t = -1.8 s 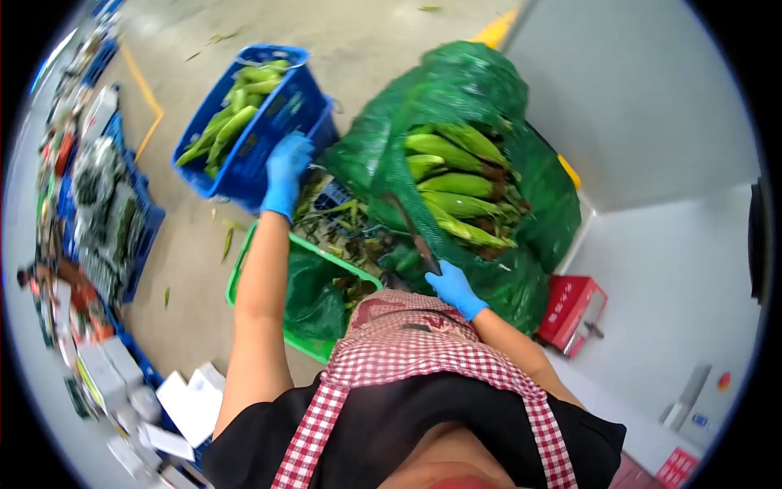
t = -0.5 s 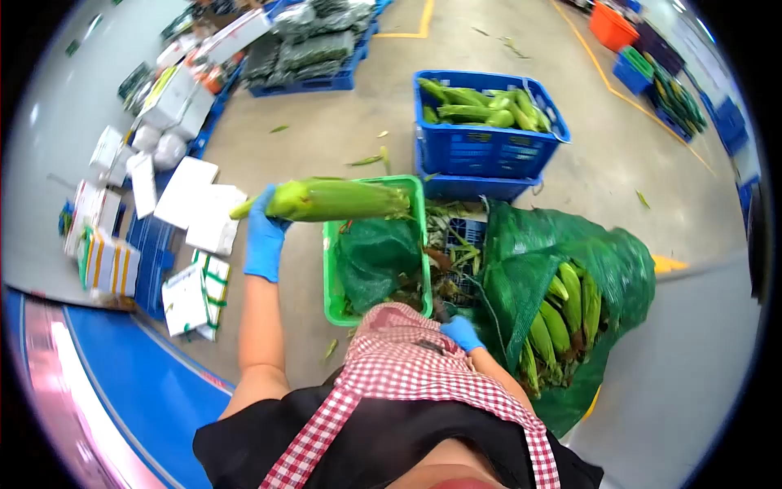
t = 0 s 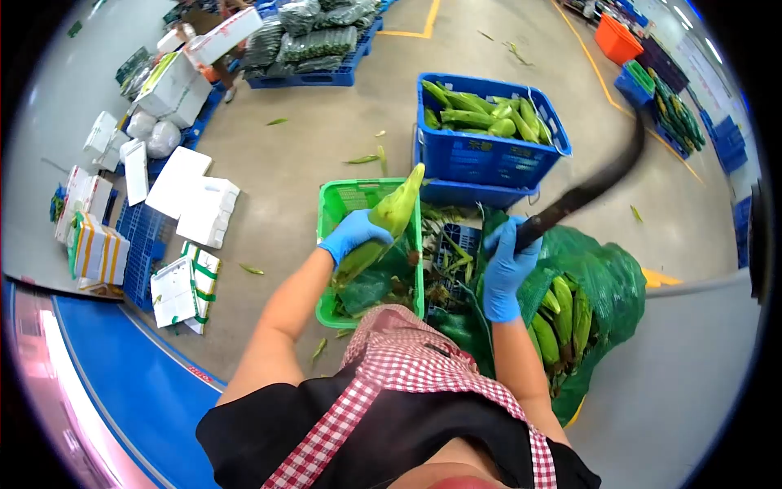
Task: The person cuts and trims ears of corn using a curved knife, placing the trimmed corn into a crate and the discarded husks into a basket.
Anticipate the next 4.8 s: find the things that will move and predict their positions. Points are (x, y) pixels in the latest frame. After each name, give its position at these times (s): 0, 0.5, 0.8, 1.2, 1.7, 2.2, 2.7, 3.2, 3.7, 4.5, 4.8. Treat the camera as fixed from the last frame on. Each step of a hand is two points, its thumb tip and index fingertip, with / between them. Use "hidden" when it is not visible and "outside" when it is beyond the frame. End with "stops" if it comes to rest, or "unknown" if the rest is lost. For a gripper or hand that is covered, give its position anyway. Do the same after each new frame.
curved knife: (589, 189) (462, 302) (496, 322) (540, 425) (510, 440) (540, 299) (435, 277) (445, 286) (533, 341) (529, 419) (589, 347)
ear of corn: (381, 226) (397, 216) (502, 112) (545, 135) hidden hidden hidden hidden hidden hidden hidden
ear of corn: (532, 349) (532, 349) (532, 349) (532, 349) (542, 350) (431, 285) (335, 238) (372, 210) hidden hidden hidden
ear of corn: (545, 339) (545, 339) (545, 339) (545, 339) (545, 339) (545, 339) (545, 339) (545, 339) (545, 339) (554, 316) (500, 235)
left hand: (386, 237)/(386, 224) (399, 181)/(407, 190) (513, 174)/(517, 179) (538, 358)/(547, 351) (534, 354)/(548, 340) (468, 285)/(459, 277) (328, 228)/(326, 222) (361, 190)/(370, 191) (548, 249)/(548, 253) (580, 313)/(578, 307) (505, 215)/(505, 210)
right hand: (499, 226)/(502, 228) (458, 328)/(461, 332) (478, 353)/(481, 357) (509, 425)/(506, 427) (479, 439)/(476, 442) (508, 345)/(512, 348) (433, 309)/(442, 308) (441, 315)/(446, 318) (503, 363)/(501, 368) (498, 421)/(495, 425) (542, 368)/(540, 371)

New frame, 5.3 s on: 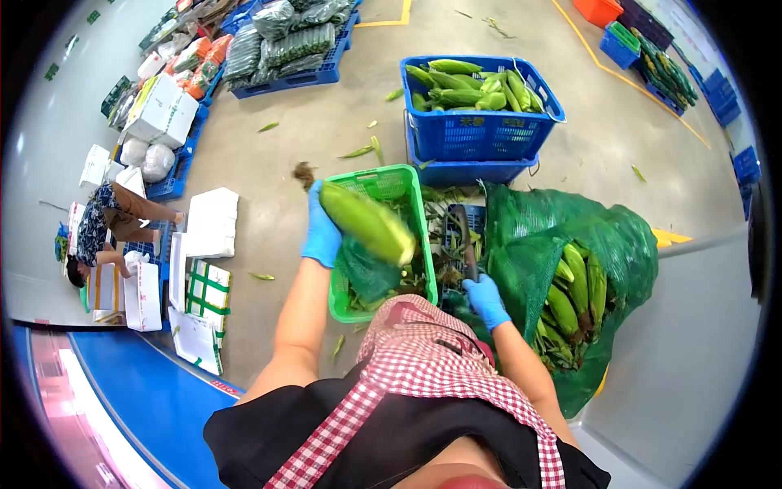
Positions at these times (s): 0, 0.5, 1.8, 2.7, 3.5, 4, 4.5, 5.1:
curved knife: (468, 247) (447, 233) (525, 431) (594, 339) (595, 205) (468, 267) (541, 356) (529, 405)
ear of corn: (364, 222) (374, 265) hidden hidden hidden hidden hidden hidden
ear of corn: hidden hidden (531, 361) (534, 242) (375, 251) (408, 178) hidden hidden
left hand: (322, 184)/(349, 186) (391, 249)/(391, 249) (530, 358)/(534, 349) (521, 235)/(519, 221) (390, 257)/(386, 248) (397, 151)/(408, 158) (563, 271)/(561, 270) (567, 319)/(583, 311)
right hand: (464, 281)/(467, 284) (442, 261)/(449, 260) (498, 428)/(494, 430) (548, 363)/(547, 366) (475, 241)/(483, 240) (467, 307)/(470, 309) (510, 377)/(507, 380) (498, 411)/(496, 415)

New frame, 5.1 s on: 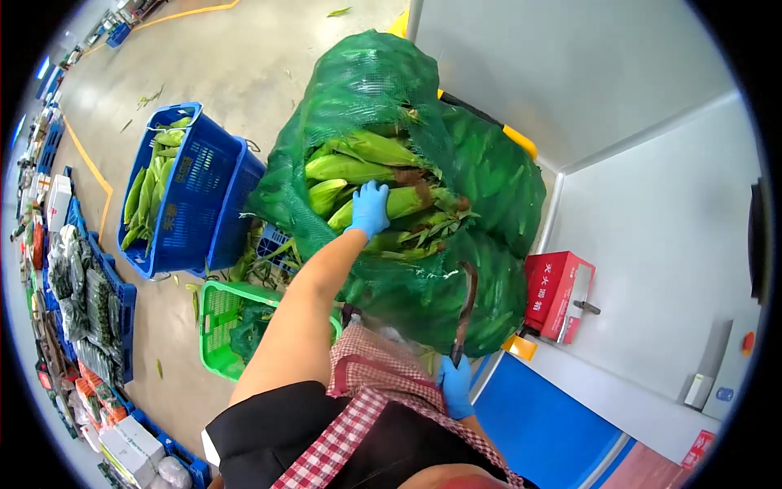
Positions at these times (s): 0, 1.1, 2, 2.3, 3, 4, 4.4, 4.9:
curved knife: (466, 312) (234, 352) (290, 311) (382, 276) (412, 279) (166, 350) (259, 380) (276, 313)
ear of corn: (385, 204) (198, 429) (106, 254) (134, 225) hidden hidden hidden hidden
ear of corn: (325, 194) (325, 194) (325, 194) (325, 192) (278, 218) (193, 408) (224, 419) (93, 269)
left hand: (384, 214)/(384, 188) (193, 440)/(187, 428) (133, 260)/(137, 248) (325, 210)/(317, 195) (239, 225)/(236, 225) (176, 427)/(176, 411) (214, 426)/(221, 421) (104, 292)/(113, 280)
right hand: (445, 358)/(448, 361) (264, 369)/(272, 358) (319, 342)/(329, 336) (387, 334)/(394, 332) (410, 339)/(415, 341) (210, 378)/(214, 372) (269, 378)/(274, 367) (309, 343)/(318, 339)

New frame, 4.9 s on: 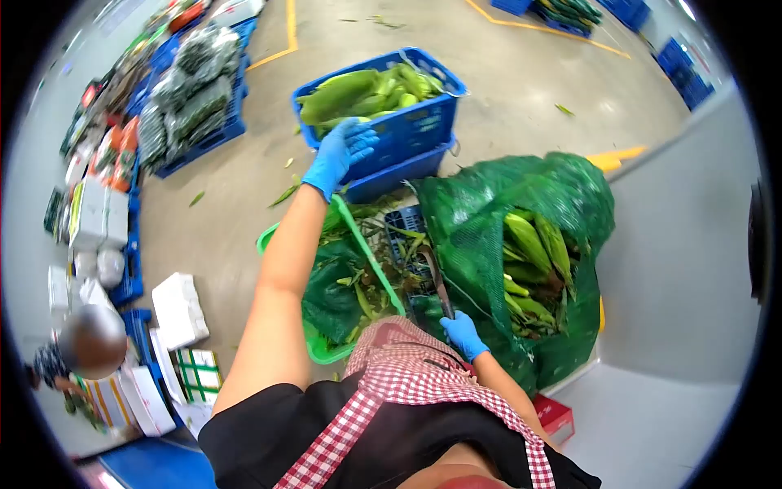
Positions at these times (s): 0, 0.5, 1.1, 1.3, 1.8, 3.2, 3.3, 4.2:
curved knife: (437, 281) (509, 336) (557, 341) (545, 296) (403, 280) (527, 363) (517, 372) (394, 290)
ear of corn: (527, 242) (530, 245) (534, 267) (466, 252) (290, 294) hidden hidden hidden
ear of corn: (555, 248) (555, 248) (555, 248) (555, 248) (555, 248) (517, 237) (519, 237) (320, 274)
left hand: (353, 125)/(366, 129) (530, 247)/(537, 233) (532, 282)/(547, 251) (466, 284)/(466, 242) (294, 302)/(287, 281) (523, 263)/(509, 237) (526, 267)/(513, 245) (329, 292)/(320, 271)
right hand: (442, 320)/(446, 323) (485, 369)/(486, 372) (519, 364)/(517, 367) (518, 333)/(518, 337) (413, 314)/(422, 314) (493, 381)/(492, 384) (480, 390)/(480, 393) (404, 310)/(413, 304)

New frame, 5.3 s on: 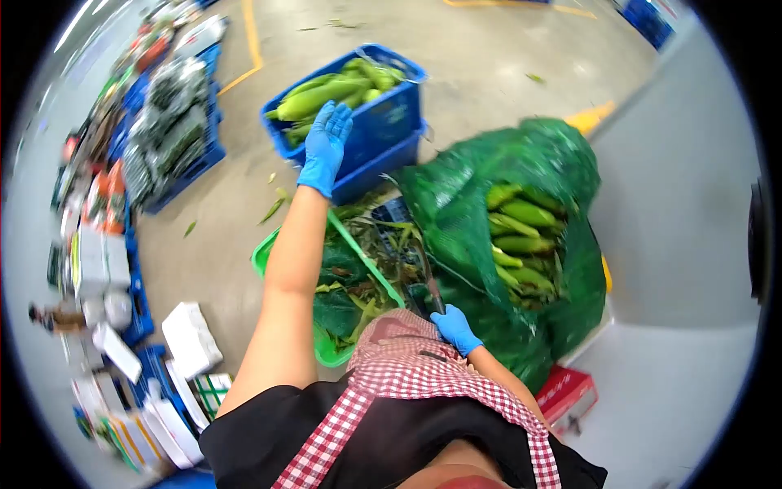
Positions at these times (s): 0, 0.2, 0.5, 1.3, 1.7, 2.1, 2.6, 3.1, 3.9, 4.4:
curved knife: (431, 279) (467, 289) (499, 329) (523, 248) (394, 286) (367, 203) (453, 145) (393, 250) (355, 202) (337, 216)
ear of corn: (513, 225) (513, 225) (507, 226) (398, 202) (249, 274) (274, 251) (337, 317) (313, 312) (323, 279) (265, 270)
left hand: (331, 115)/(337, 109) (456, 169)/(461, 170) (519, 237)/(519, 219) (377, 195)/(370, 190) (203, 288)/(203, 279) (249, 252)/(258, 247) (321, 318)/(335, 314) (299, 288)/(313, 290) (291, 269)/(326, 255) (234, 251)/(260, 237)
right hand: (433, 313)/(439, 316) (461, 330)/(464, 337) (477, 363)/(479, 366) (501, 293)/(503, 298) (407, 314)/(415, 313) (382, 263)/(387, 262) (359, 251)/(362, 250) (409, 284)/(415, 282) (335, 232)/(335, 237) (346, 251)/(350, 251)

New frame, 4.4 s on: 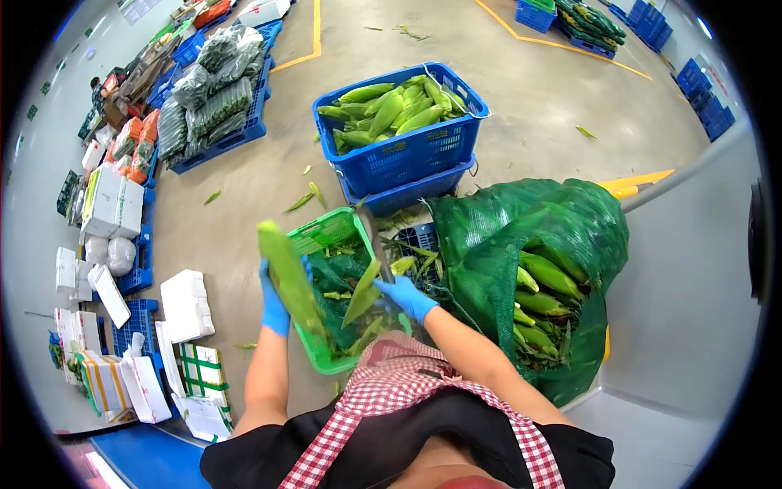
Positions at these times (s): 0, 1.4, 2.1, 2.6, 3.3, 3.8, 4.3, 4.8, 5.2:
curved knife: (378, 244) (500, 420) (482, 321) (390, 301) (398, 303) (474, 330) (501, 406) (508, 398) (596, 339)
ear of corn: (550, 274) (550, 279) (394, 306) (267, 315) (303, 257) (373, 124) hidden hidden hidden
ear of corn: hidden hidden hidden hidden hidden hidden (533, 286) (539, 263) (427, 252)
left hand: (264, 258)/(295, 248) (549, 289)/(561, 270) (412, 317)/(398, 296) (277, 315)/(270, 298) (302, 242)/(311, 241) (448, 236)/(452, 241) (543, 304)/(552, 291) (542, 244)/(539, 241) (367, 223)/(365, 223)
right hand: (379, 283)/(382, 283) (465, 427)/(464, 430) (471, 365)/(480, 363) (400, 333)/(410, 331) (405, 342)/(411, 344) (461, 366)/(463, 371) (464, 425)/(464, 428) (475, 418)/(475, 422) (515, 334)/(514, 338)

